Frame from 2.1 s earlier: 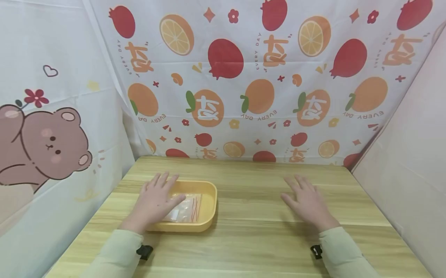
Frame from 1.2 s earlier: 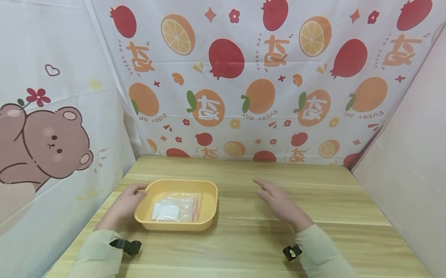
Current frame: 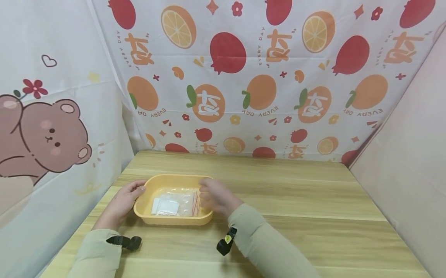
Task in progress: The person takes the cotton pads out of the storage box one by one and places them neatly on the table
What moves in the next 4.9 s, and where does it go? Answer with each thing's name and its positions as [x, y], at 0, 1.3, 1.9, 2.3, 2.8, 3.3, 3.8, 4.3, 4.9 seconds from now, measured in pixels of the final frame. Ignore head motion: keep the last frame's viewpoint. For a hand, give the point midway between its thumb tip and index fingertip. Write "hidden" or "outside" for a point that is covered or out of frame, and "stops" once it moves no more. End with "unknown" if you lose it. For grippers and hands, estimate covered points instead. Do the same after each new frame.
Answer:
clear zip bag with cotton pad: [176, 204] [172, 204] [172, 205] [180, 201] [204, 184] [230, 189] [244, 213] [238, 210] [237, 205]
right hand: [188, 183] [176, 191] [173, 200] [173, 190] [190, 178] [215, 174] [226, 193] [220, 195] [219, 189]

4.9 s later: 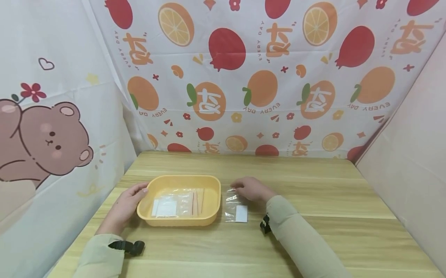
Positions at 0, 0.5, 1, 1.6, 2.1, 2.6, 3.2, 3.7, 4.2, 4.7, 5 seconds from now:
clear zip bag with cotton pad: [176, 205] [176, 205] [176, 205] [176, 205] [176, 205] [176, 205] [171, 206] [169, 206] [168, 206] [182, 197] [195, 190]
right hand: [221, 189] [219, 184] [205, 181] [188, 183] [178, 189] [175, 189] [173, 189] [171, 194] [165, 212] [168, 194] [183, 180]

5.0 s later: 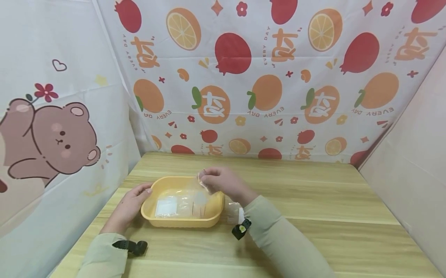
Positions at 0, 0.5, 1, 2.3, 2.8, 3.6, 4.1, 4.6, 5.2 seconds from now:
clear zip bag with cotton pad: [200, 192] [237, 197] [270, 212] [265, 210] stops
right hand: [188, 181] [222, 179] [251, 196] [241, 184] [215, 177] [183, 187] [177, 190] [173, 200] [167, 206]

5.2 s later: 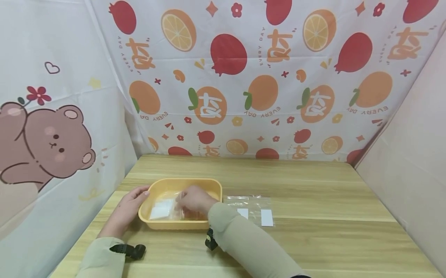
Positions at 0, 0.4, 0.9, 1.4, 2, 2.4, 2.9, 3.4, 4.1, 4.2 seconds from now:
clear zip bag with cotton pad: [171, 206] [174, 200] [195, 187] [214, 180] [260, 193] [286, 202] [290, 210] [286, 210] stops
right hand: [164, 208] [164, 192] [178, 176] [203, 166] [242, 178] [267, 190] [270, 199] [267, 199] stops

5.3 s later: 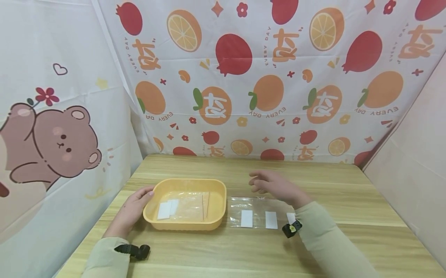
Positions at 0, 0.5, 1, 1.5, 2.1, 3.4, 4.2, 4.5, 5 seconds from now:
larger clear zip bag with cotton pad: [185, 206] [185, 206] [185, 206] [185, 206] [182, 207] [181, 202] [230, 191] [268, 199] [313, 227]
right hand: [239, 179] [208, 180] [190, 186] [184, 190] [183, 196] [180, 195] [224, 176] [251, 187] [296, 213]

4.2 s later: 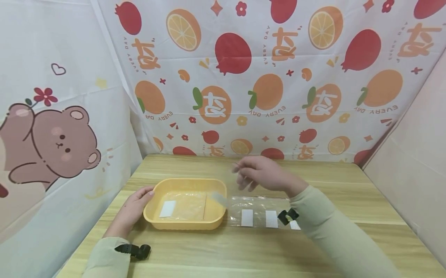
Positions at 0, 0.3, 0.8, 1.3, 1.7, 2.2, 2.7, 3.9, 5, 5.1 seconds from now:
larger clear zip bag with cotton pad: [230, 189] [268, 197] [313, 225] [325, 226] [323, 222] stops
right hand: [224, 174] [250, 186] [296, 211] [302, 206] [298, 202] [295, 201] [292, 196] [219, 181] [188, 188] [188, 188]

